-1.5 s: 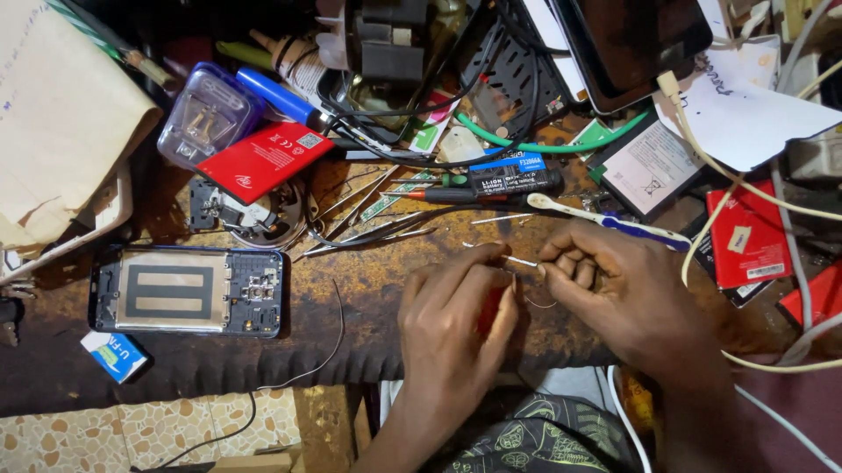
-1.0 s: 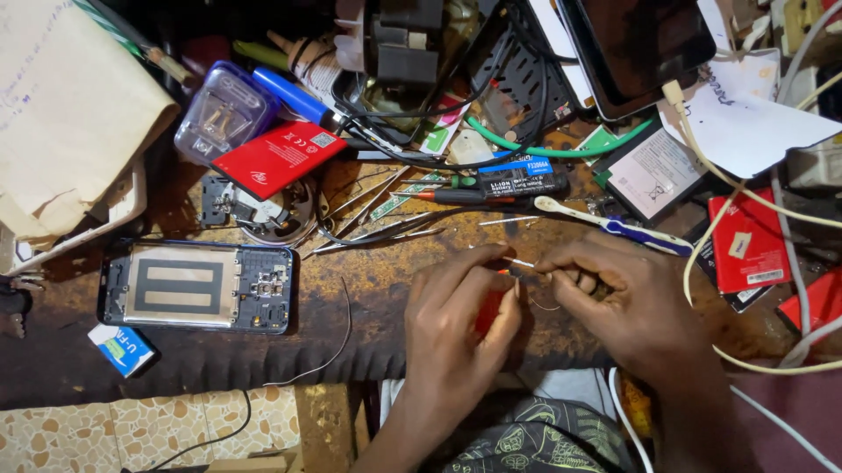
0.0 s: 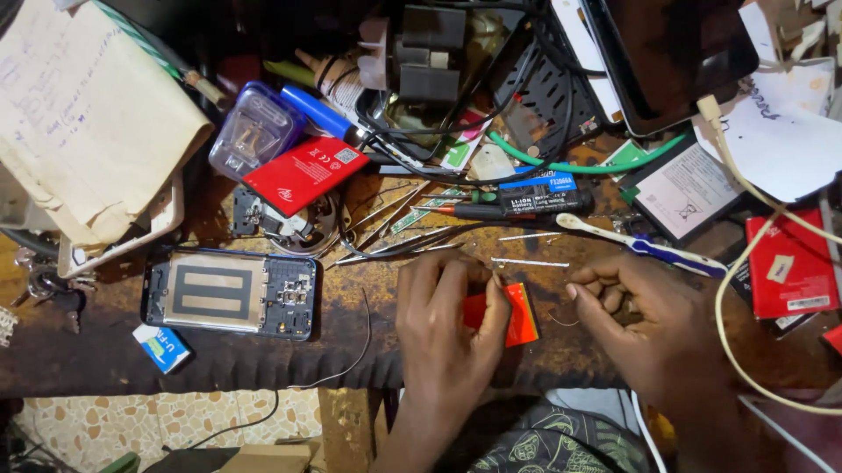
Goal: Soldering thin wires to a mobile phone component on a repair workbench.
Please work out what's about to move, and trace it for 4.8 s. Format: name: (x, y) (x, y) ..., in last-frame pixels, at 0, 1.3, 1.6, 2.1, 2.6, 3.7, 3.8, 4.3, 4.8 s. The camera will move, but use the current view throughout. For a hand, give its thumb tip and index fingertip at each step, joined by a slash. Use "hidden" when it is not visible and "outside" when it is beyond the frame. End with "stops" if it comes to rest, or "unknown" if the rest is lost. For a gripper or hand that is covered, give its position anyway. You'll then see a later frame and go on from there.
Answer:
right hand: (576, 291)/(575, 277) (577, 284)/(577, 271) (583, 283)/(589, 272) (582, 273)/(577, 268) stops

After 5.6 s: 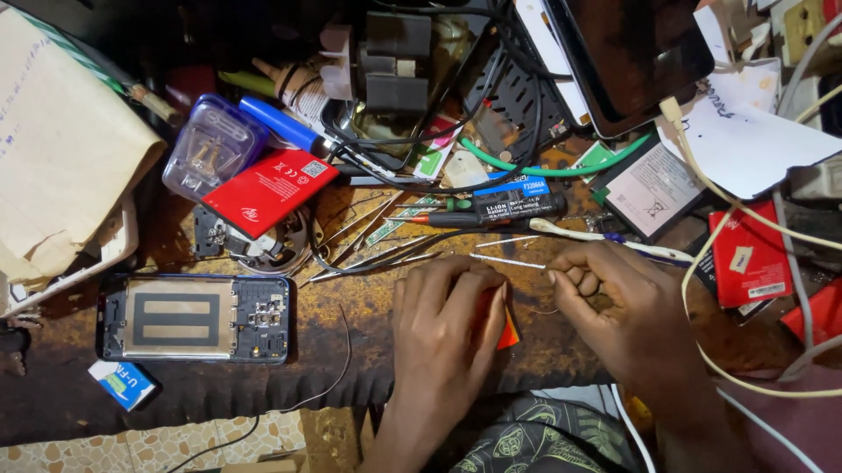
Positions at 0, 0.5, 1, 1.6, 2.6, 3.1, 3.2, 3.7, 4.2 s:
orange-red phone battery: (501, 326) (489, 330) (485, 349) (492, 411) hidden hidden hidden outside outside
left hand: (502, 291)/(497, 281) (530, 341)/(489, 282) (507, 370)/(481, 311) (527, 430)/(498, 358) unknown
right hand: (560, 278)/(556, 268) (597, 297)/(605, 281) (619, 335)/(623, 324) (600, 375)/(596, 320) unknown

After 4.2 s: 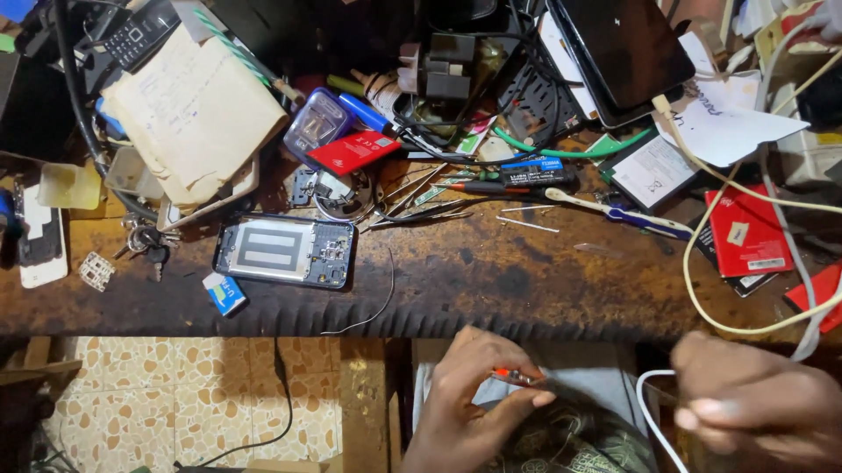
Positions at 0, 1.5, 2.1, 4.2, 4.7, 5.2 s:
orange-red phone battery: (516, 377) (461, 144) (451, 149) stops
soldering iron with clear handle: hidden hidden outside (452, 347) (488, 375) (488, 371)
left hand: (553, 387)/(539, 379) (474, 142)/(451, 107) (420, 266)/(400, 239) (472, 392)/(481, 385) (485, 412)/(487, 430) (482, 395)/(483, 417)
right hand: (695, 439)/(709, 410) (695, 382)/(683, 358) outside unknown

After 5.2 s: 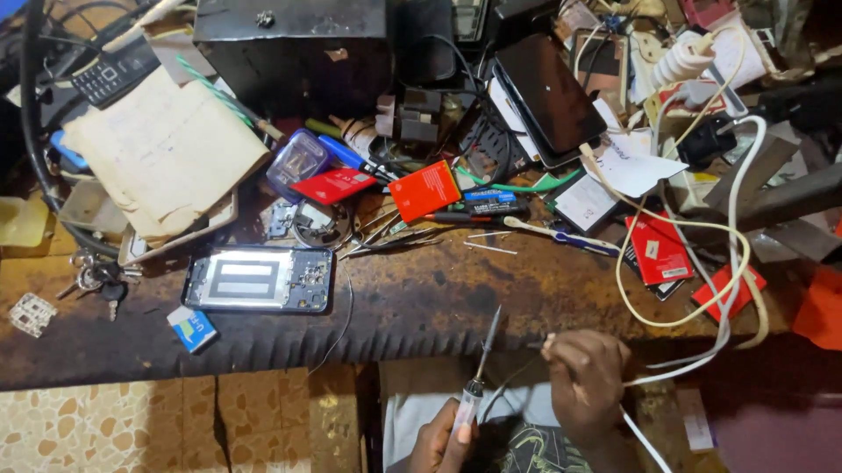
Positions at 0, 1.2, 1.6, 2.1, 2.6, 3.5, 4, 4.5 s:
soldering iron with clear handle: (472, 392) (464, 399) (465, 402) (468, 404) (466, 405) (504, 360) (540, 366) (551, 363)
left hand: (470, 415)/(470, 438) (464, 432)/(450, 388) (457, 429)/(448, 392) (464, 432)/(453, 393) (462, 431)/(458, 398) (509, 401)/(517, 379) (585, 399)/(589, 369) (579, 433)/(595, 395)
right hand: (549, 348)/(549, 347) (519, 326)/(520, 326) (526, 330)/(526, 330) (527, 331)/(529, 333) (528, 330)/(530, 330) (586, 444)/(575, 439) unknown

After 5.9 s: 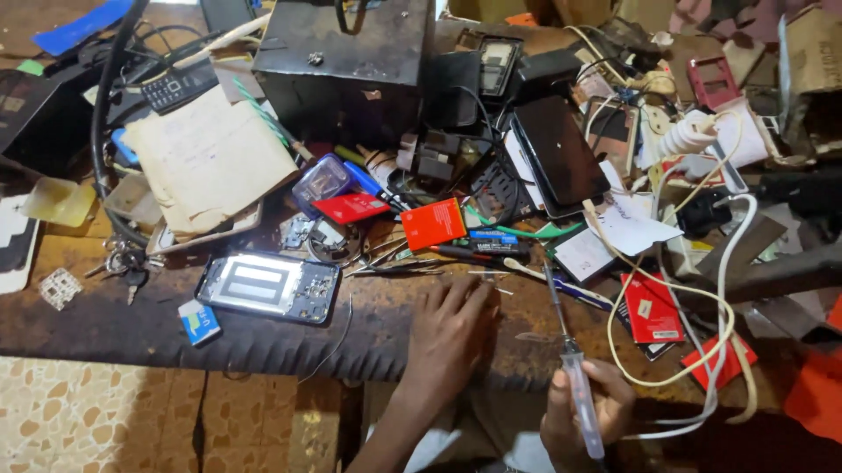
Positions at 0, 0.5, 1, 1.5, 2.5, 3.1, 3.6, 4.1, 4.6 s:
thin white LED strip: (504, 290) (501, 293) (480, 294) (480, 294) (487, 293) (480, 299) stops
soldering iron with clear handle: (572, 357) (567, 359) (558, 357) stops
right hand: (562, 378)/(593, 368) (560, 379)/(587, 374) (549, 378)/(580, 367) (550, 380)/(581, 371) (546, 373)/(576, 371) (542, 376)/(571, 372) (551, 376)/(578, 362) (550, 376)/(577, 364) (557, 381)/(584, 364)

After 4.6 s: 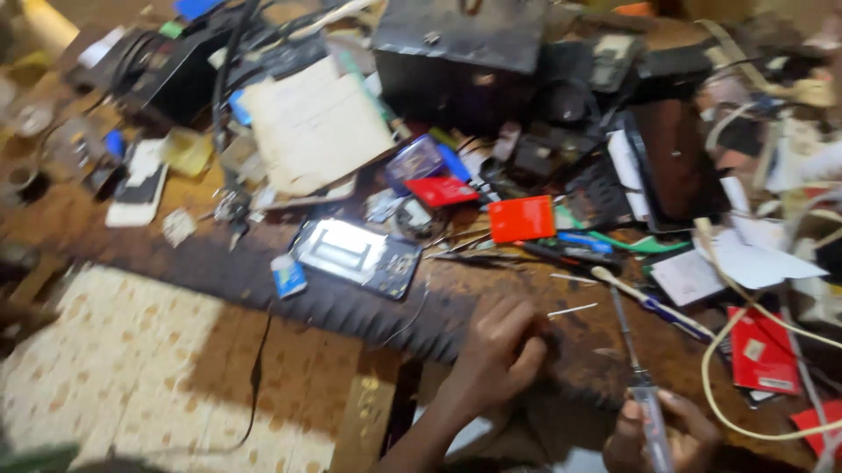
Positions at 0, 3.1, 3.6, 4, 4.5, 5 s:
soldering iron with clear handle: (643, 388) hidden hidden hidden (685, 404) (697, 431)
small white component: hidden hidden hidden hidden (616, 417) (621, 452)
left hand: (535, 337)/(538, 335) (227, 30)/(234, 39) outside (423, 213)/(423, 225) (599, 423)/(592, 424) (597, 459)/(593, 450)

